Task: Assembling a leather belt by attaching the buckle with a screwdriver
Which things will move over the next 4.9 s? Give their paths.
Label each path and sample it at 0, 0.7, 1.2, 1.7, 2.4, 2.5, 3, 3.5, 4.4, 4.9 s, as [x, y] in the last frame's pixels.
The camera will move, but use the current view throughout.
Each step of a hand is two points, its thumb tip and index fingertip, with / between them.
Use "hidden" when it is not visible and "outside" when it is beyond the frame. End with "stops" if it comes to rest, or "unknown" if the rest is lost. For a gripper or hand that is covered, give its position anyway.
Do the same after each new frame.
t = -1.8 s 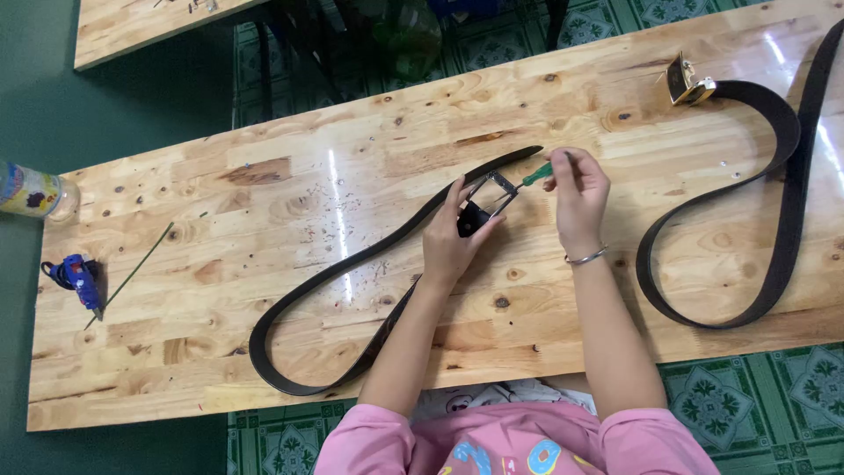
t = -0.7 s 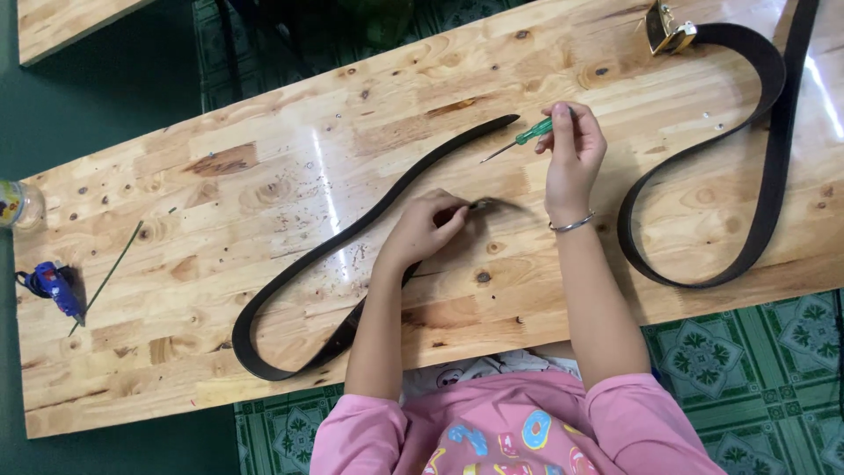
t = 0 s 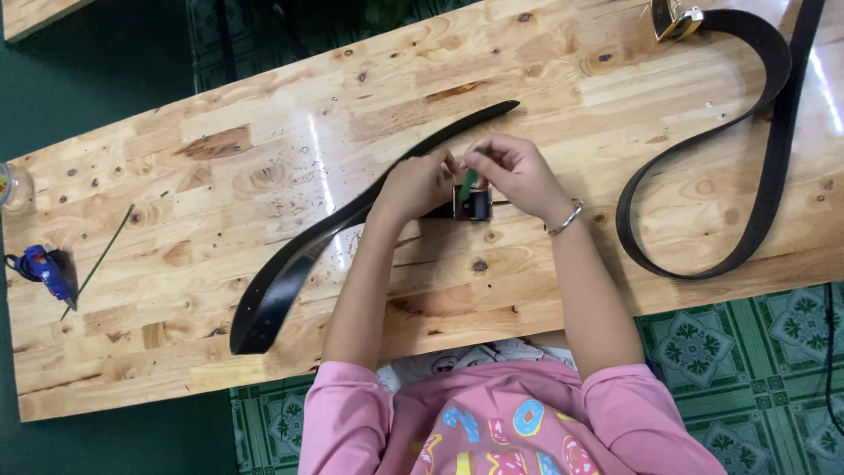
black leather belt with silver buckle: [346, 215] [355, 204] [346, 202] [348, 203] [336, 181] [337, 180] [337, 180] [332, 197] [330, 206] [328, 206]
small green-handled screwdriver: [468, 183] [524, 143] [482, 169] [450, 188] [449, 191] [450, 189] [471, 161] [529, 112] [471, 146] [468, 149]
left hand: [452, 184]/[455, 174] [483, 196]/[464, 201] [400, 157]/[411, 151] [357, 251]/[364, 249] [245, 273]/[189, 271] [229, 264]/[179, 269] [449, 204]/[437, 168] [446, 195]/[424, 170] [459, 183]/[440, 162] [458, 186]/[441, 163]
right hand: [468, 155]/[464, 160] [548, 105]/[550, 121] [469, 155]/[464, 149] [436, 223]/[446, 194] [436, 222]/[448, 192] [436, 223]/[448, 189] [452, 197]/[463, 162] [541, 106]/[532, 100] [472, 139]/[466, 140] [466, 145]/[465, 144]

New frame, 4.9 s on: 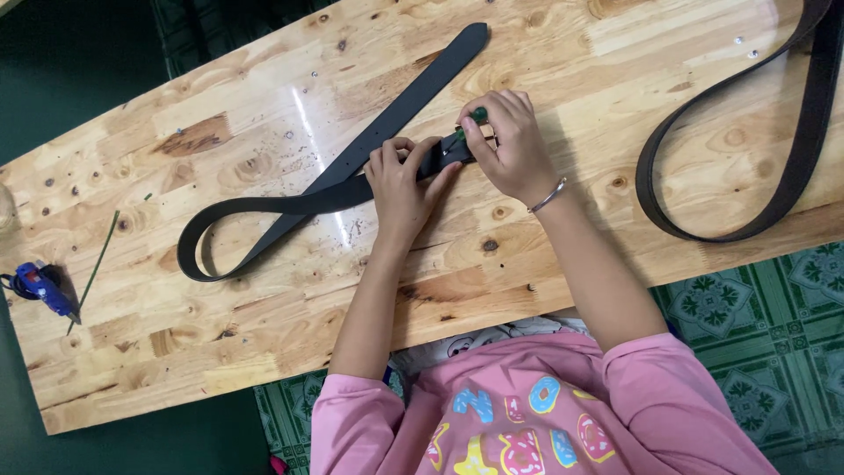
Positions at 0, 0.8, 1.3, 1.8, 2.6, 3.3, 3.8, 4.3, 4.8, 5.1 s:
small green-handled screwdriver: [466, 125] [455, 134] [448, 137] [449, 137] [454, 131] [447, 133] [449, 134] [455, 134] [451, 136] [448, 134]
left hand: [457, 165]/[437, 142] [455, 165]/[433, 143] [453, 166]/[433, 144] [450, 167]/[424, 151] [453, 169]/[425, 153] [449, 169]/[425, 151] [448, 166]/[424, 142] [452, 168]/[420, 152] [451, 169]/[418, 154] [452, 170]/[413, 157]
right hand: [464, 121]/[462, 120] [437, 138]/[436, 114] [437, 132]/[437, 121] [433, 136]/[433, 128] [442, 129]/[449, 115] [439, 136]/[435, 122] [436, 136]/[437, 119] [441, 130]/[447, 119] [438, 134]/[441, 126] [439, 132]/[433, 118]

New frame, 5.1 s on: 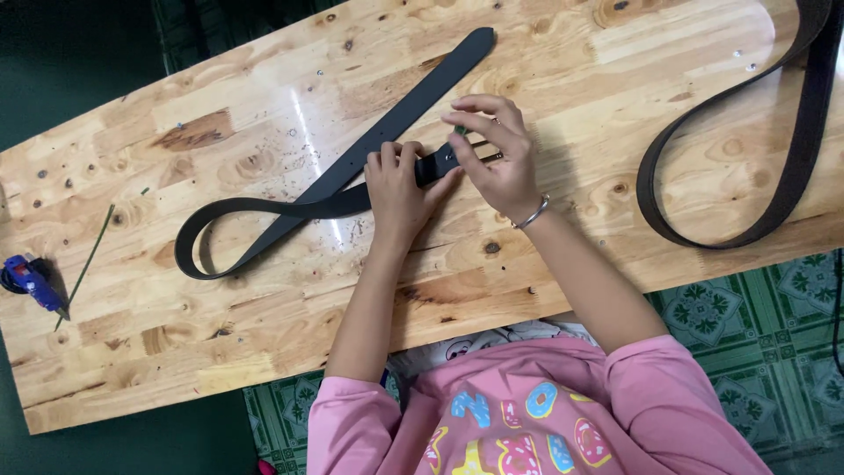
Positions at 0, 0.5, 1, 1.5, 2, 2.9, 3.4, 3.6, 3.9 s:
left hand: [458, 171]/[420, 157] [461, 172]/[419, 161] [456, 170]/[434, 150] [454, 171]/[436, 152] [453, 174]/[436, 149] stops
right hand: [450, 131]/[445, 117] [452, 134]/[453, 123] [457, 126]/[459, 106] [450, 132]/[445, 115] [444, 139]/[449, 123] [461, 130]/[448, 118] [451, 134]/[433, 126] [458, 130]/[435, 113] [451, 137]/[432, 115]

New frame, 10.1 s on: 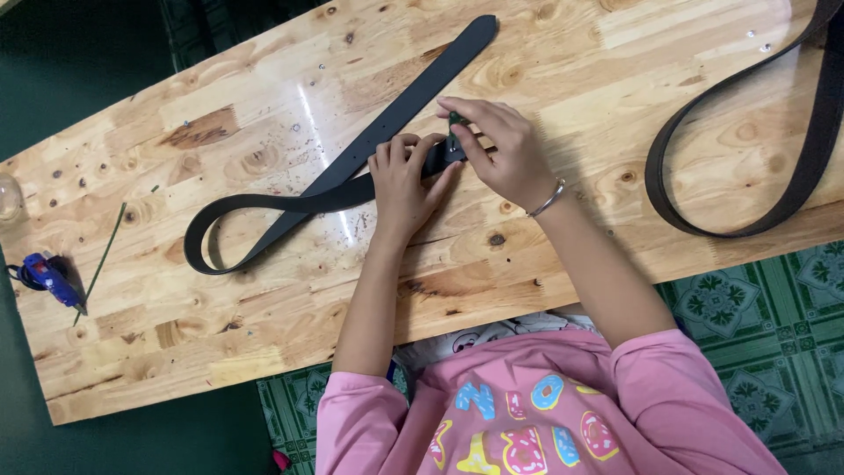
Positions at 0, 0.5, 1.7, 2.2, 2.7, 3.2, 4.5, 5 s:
right hand: [450, 125]/[435, 105] [463, 114]/[442, 95] [456, 116]/[442, 98] [456, 126]/[435, 96] [459, 118]/[434, 97] [457, 119]/[449, 101] [449, 126]/[450, 117] [450, 129]/[436, 110]

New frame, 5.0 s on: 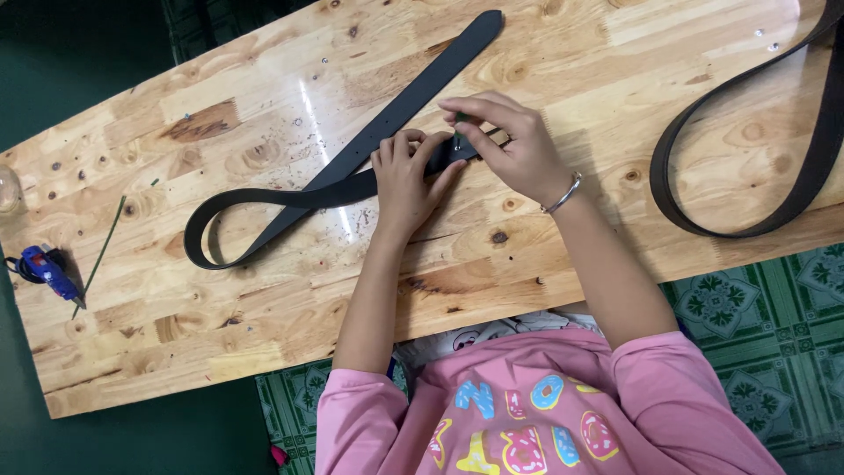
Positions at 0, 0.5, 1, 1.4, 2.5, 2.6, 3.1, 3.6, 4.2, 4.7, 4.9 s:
right hand: [456, 124]/[443, 105] [451, 129]/[437, 113] [460, 128]/[431, 102] [456, 122]/[446, 112] [458, 121]/[455, 101] [455, 118]/[449, 98] [457, 115]/[451, 93] [457, 111]/[439, 87] [448, 130]/[425, 105] [446, 124]/[426, 102] [455, 125]/[445, 103]

